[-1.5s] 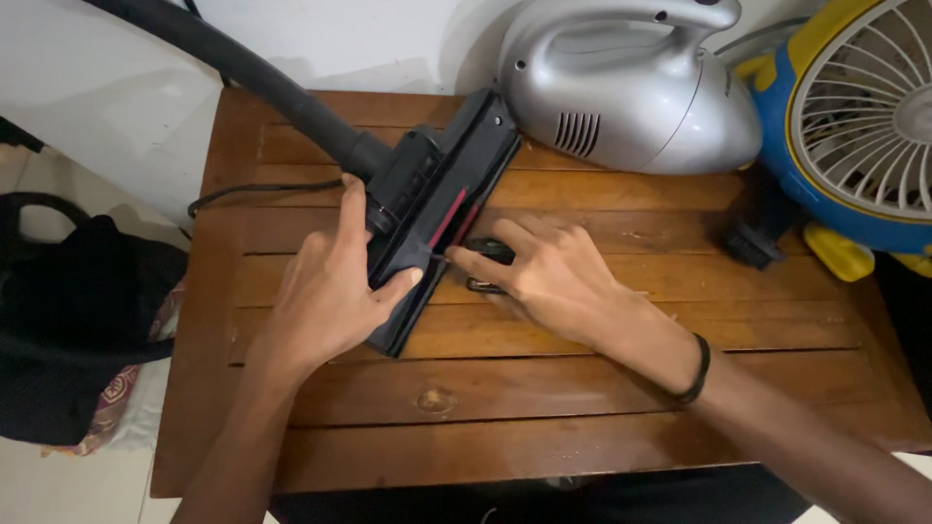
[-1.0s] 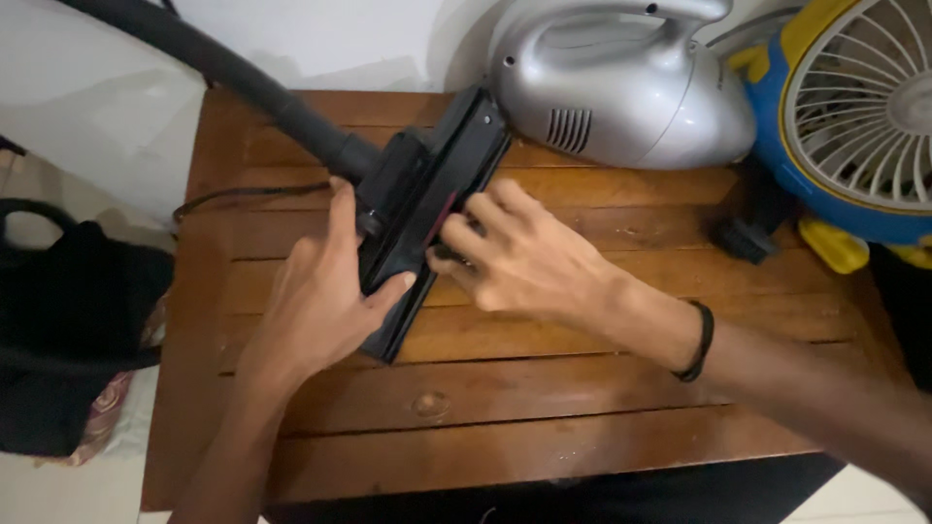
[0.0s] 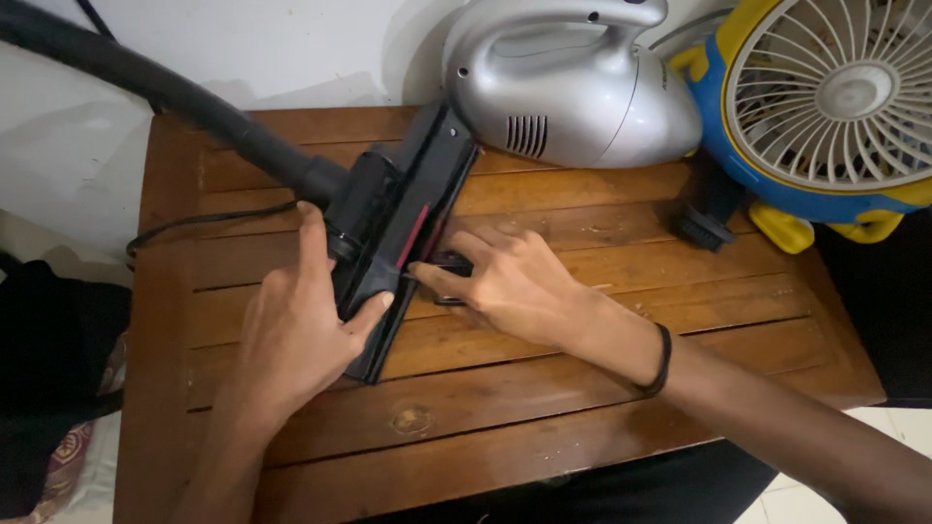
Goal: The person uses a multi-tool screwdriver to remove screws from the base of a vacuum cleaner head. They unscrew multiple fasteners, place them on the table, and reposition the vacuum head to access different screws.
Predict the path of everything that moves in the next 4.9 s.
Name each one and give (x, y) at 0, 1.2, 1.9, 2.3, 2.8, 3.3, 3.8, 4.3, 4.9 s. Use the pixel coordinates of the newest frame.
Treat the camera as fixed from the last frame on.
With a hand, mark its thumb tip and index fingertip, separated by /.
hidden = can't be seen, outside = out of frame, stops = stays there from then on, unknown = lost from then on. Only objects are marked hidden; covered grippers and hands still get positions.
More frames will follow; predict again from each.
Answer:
black multi-tool screwdriver: (456, 277) (451, 268) (464, 329) (448, 267) (432, 273) (466, 309) (436, 265) (434, 287) (433, 273)
left hand: (383, 300)/(304, 200) (380, 299)/(302, 195) (380, 292)/(302, 183) (374, 294)/(297, 194) (375, 299)/(296, 195) (374, 295)/(297, 189) (370, 298)/(287, 190) (369, 296)/(300, 190) (366, 300)/(290, 195)
right hand: (453, 310)/(414, 267) (462, 285)/(415, 270) (399, 299)/(409, 313) (441, 311)/(419, 272) (438, 282)/(420, 272) (405, 294)/(422, 284) (436, 296)/(411, 279) (400, 317)/(415, 291) (434, 317)/(414, 282)

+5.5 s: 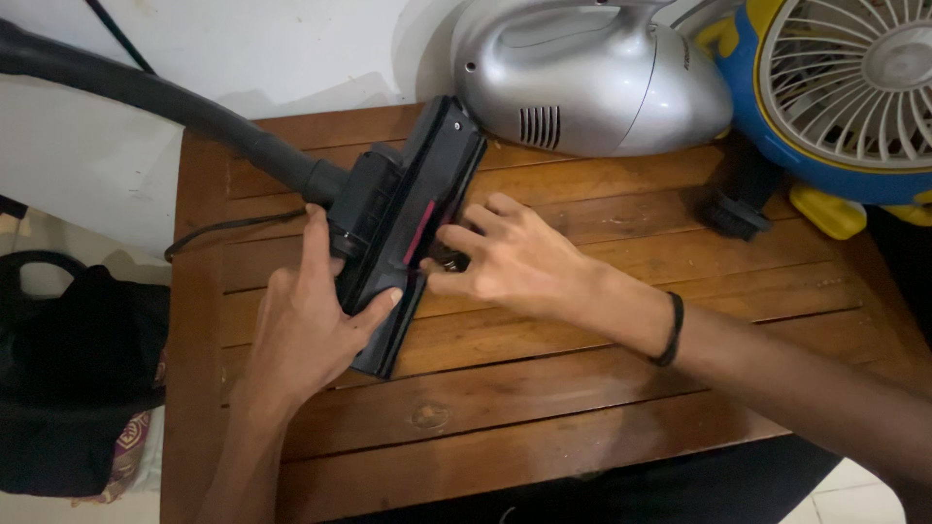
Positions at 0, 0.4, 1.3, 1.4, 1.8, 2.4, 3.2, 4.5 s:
black vacuum floor head with hose: (408, 227) (405, 227) (403, 225) (403, 226) (405, 227) (426, 200) (424, 148) (429, 263)
black multi-tool screwdriver: (453, 259) (462, 241) (453, 262) (451, 263) (471, 232) (504, 266) (594, 151) (628, 221)
left hand: (386, 297)/(312, 205) (391, 296)/(315, 196) (383, 289)/(308, 193) (380, 294)/(304, 202) (388, 292)/(308, 196) (435, 246)/(352, 155) (441, 180)/(345, 106) (417, 320)/(333, 234)
right hand: (455, 273)/(438, 270) (442, 284)/(440, 274) (454, 302)/(429, 267) (450, 299)/(430, 268) (440, 267)/(435, 269) (442, 238)/(457, 242) (587, 84)/(577, 98) (598, 246)/(602, 214)

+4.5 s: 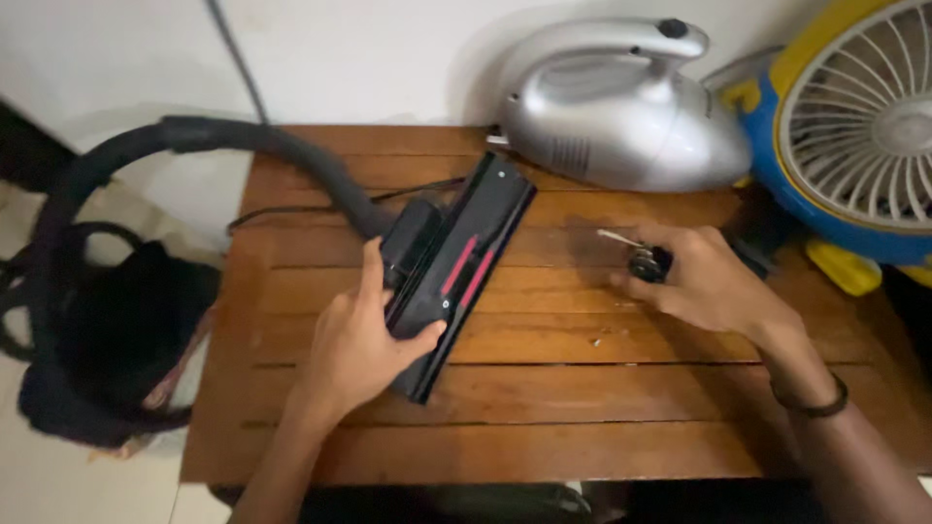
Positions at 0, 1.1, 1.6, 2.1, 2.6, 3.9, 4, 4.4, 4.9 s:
black vacuum floor head with hose: (453, 274) (481, 268) stops
black multi-tool screwdriver: (650, 263) (656, 313) (674, 324) (666, 330) (662, 324) (673, 319) (678, 311) (680, 269) (638, 271)
small silver screw: (596, 342) (596, 342) (596, 342) (596, 342) (596, 342) (596, 342) (596, 342) (596, 342) (491, 230)
left hand: (433, 331)/(368, 240) (558, 371)/(565, 366) (493, 268)/(494, 271) (482, 286)/(484, 284) (490, 268)/(493, 265) (496, 224)/(496, 213) (422, 194)/(416, 194) (408, 266)/(349, 235) (460, 278)/(405, 205)
right hand: (617, 284)/(625, 254) (613, 310)/(624, 304) (628, 320)/(641, 316) (619, 336)/(631, 324) (619, 334)/(631, 321) (627, 321)/(637, 307) (632, 326)/(648, 297) (650, 283)/(664, 231) (625, 284)/(611, 232)

